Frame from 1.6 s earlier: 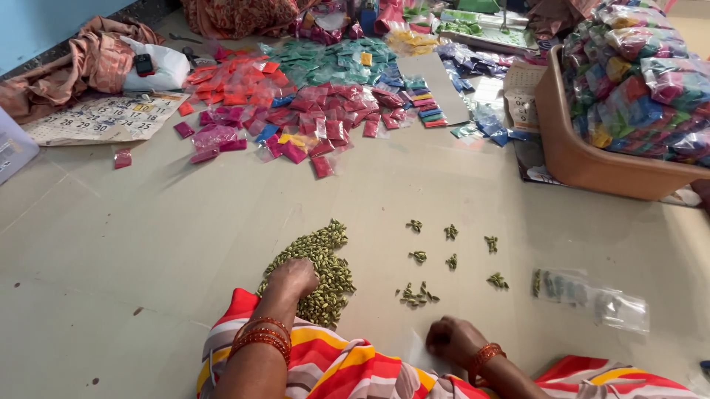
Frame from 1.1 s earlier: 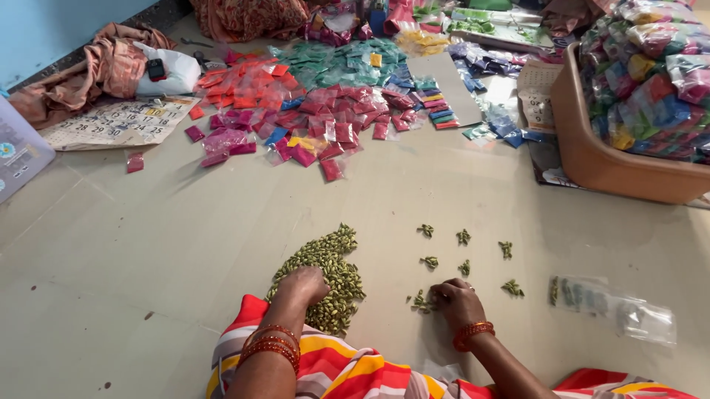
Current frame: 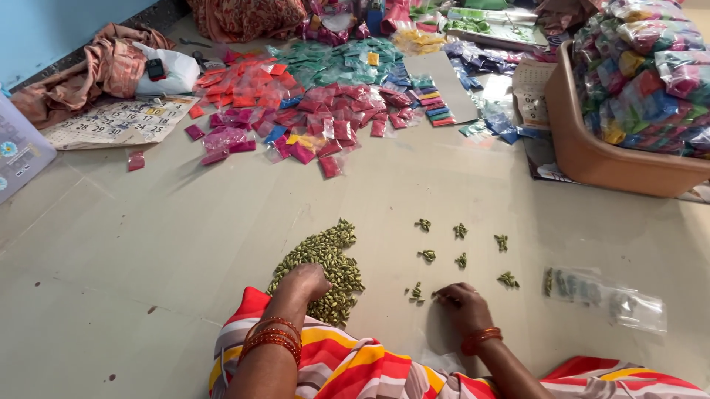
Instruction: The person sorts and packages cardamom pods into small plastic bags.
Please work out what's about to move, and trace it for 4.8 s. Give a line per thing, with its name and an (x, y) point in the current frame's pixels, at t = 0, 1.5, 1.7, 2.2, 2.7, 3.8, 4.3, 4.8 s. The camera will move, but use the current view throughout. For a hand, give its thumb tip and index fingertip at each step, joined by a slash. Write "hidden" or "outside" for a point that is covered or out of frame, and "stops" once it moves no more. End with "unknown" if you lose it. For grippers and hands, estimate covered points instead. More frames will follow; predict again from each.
small bunch of cardamom pods: (508, 280) (507, 282) (505, 273) (503, 267) stops
small bunch of cardamom pods: (442, 296) (513, 313) stops
small bunch of cardamom pods: (415, 294) (415, 294) (415, 294) (415, 294) (415, 294) (415, 294) (438, 297) (459, 299)
right hand: (443, 300)/(439, 295) (500, 283)/(520, 275) (492, 276)/(512, 267) (438, 280)/(434, 273) (447, 288)/(441, 287) (370, 286)/(369, 285) (404, 299)/(399, 295) (470, 295)/(464, 289)

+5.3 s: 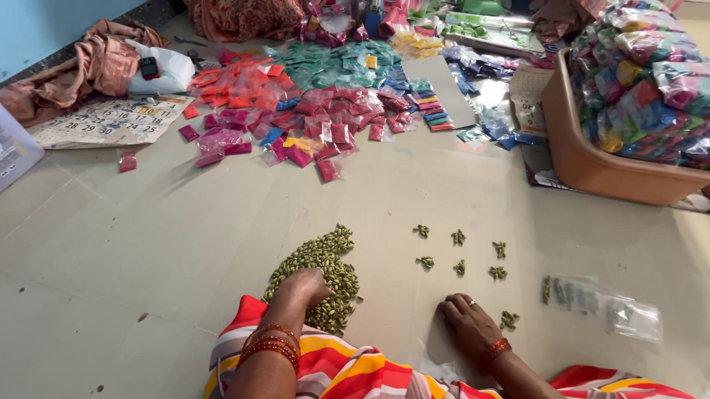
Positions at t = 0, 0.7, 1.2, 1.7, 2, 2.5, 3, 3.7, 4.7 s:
small bunch of cardamom pods: hidden hidden hidden (405, 295) (404, 295) (398, 292) (393, 289) (391, 293) (391, 295)
left hand: (331, 292)/(316, 290) (317, 266)/(311, 270) (317, 254)/(308, 261) (318, 258)/(308, 262) stops
right hand: (449, 316)/(444, 305) (343, 303)/(347, 287) (381, 286)/(378, 283) (429, 280)/(398, 282) (419, 282)/(397, 283) (417, 280)/(392, 281) (410, 273)/(387, 276) (398, 280)/(388, 282) (392, 288)/(389, 284)

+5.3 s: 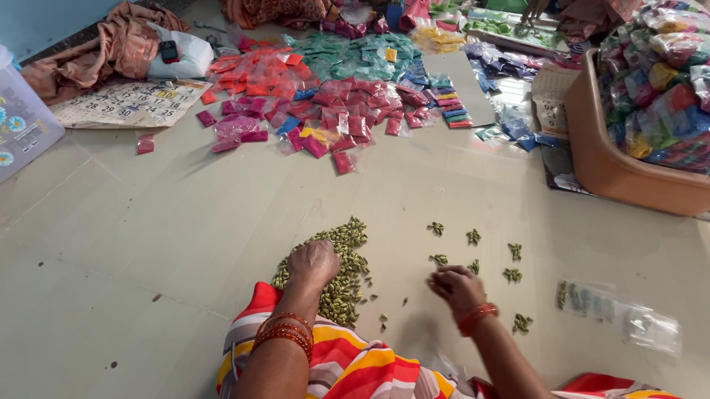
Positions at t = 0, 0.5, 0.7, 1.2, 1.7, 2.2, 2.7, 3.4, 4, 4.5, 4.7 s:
large heap of cardamom pods: (332, 270) (332, 270) (332, 270) (332, 270) (332, 270) (332, 269) (324, 281) stops
left hand: (332, 255)/(322, 257) (333, 256)/(322, 259) (332, 256)/(323, 259) (333, 257)/(325, 259) (331, 256)/(325, 260) (324, 240)/(319, 231) (327, 239)/(322, 231) (318, 242)/(314, 235) stops
right hand: (439, 274)/(436, 270) (445, 293)/(443, 296) (445, 288)/(440, 284) (457, 295)/(448, 279) (459, 274)/(451, 270) (346, 293)/(358, 269) (341, 248)/(341, 231) (361, 266)/(357, 263) (406, 264)/(383, 263) (393, 275)/(380, 263) (393, 273)/(380, 264)

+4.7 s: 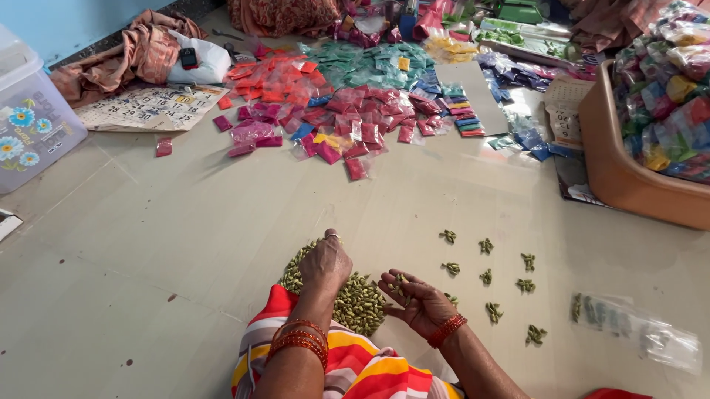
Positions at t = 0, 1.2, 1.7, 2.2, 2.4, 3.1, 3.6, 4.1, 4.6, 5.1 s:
small bunch of cardamom pods: (399, 284) (399, 295) (399, 299) (401, 300) (400, 302) (399, 300) (403, 298) hidden hidden hidden
right hand: (406, 281)/(392, 271) (399, 290)/(394, 283) (407, 279)/(388, 286) (413, 277)/(387, 284) (409, 280)/(389, 286) (405, 297)/(386, 279) (410, 287)/(395, 280) (396, 307)/(393, 301) (372, 310)/(369, 303) (417, 243)/(412, 244)

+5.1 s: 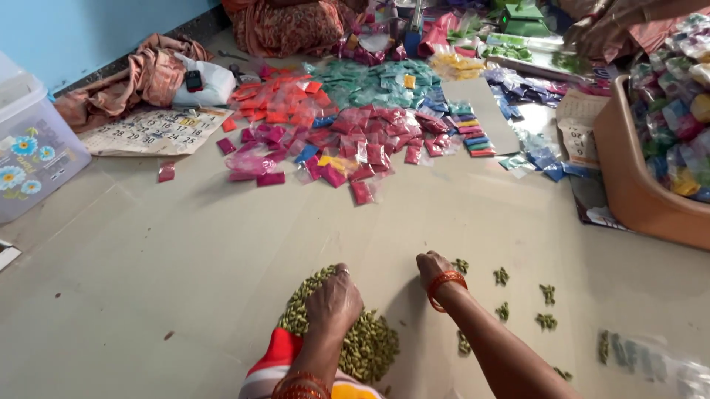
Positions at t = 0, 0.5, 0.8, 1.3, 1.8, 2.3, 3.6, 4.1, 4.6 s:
small bunch of cardamom pods: hidden hidden hidden hidden (410, 332) (411, 333) hidden (423, 295) (423, 295)
right hand: (430, 270)/(424, 270) (397, 291)/(394, 276) (364, 329)/(361, 322) (395, 323)/(389, 321) (428, 314)/(402, 318) (426, 318)/(403, 321) (423, 293)/(418, 295) (382, 363)/(379, 333) (386, 340)/(380, 334)

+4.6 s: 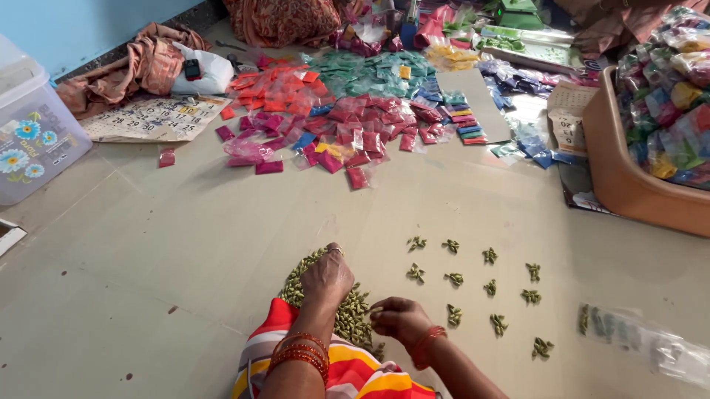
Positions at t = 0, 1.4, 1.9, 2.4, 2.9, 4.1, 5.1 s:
small bunch of cardamom pods: (377, 314) hidden hidden hidden hidden (424, 312) (424, 312)
small clear plastic bag: hidden hidden hidden hidden hidden (463, 361) (471, 343)
left hand: (335, 267)/(332, 255) (335, 267)/(331, 254) (334, 268)/(331, 255) (335, 266)/(331, 254) (336, 267)/(332, 255) (468, 372)/(452, 339) (458, 347)/(460, 347)
right hand: (381, 314)/(375, 309) (391, 313)/(389, 309) (369, 306)/(371, 303) (407, 300)/(405, 298) (408, 313)/(403, 296) (461, 352)/(465, 355) (489, 335)/(488, 335)

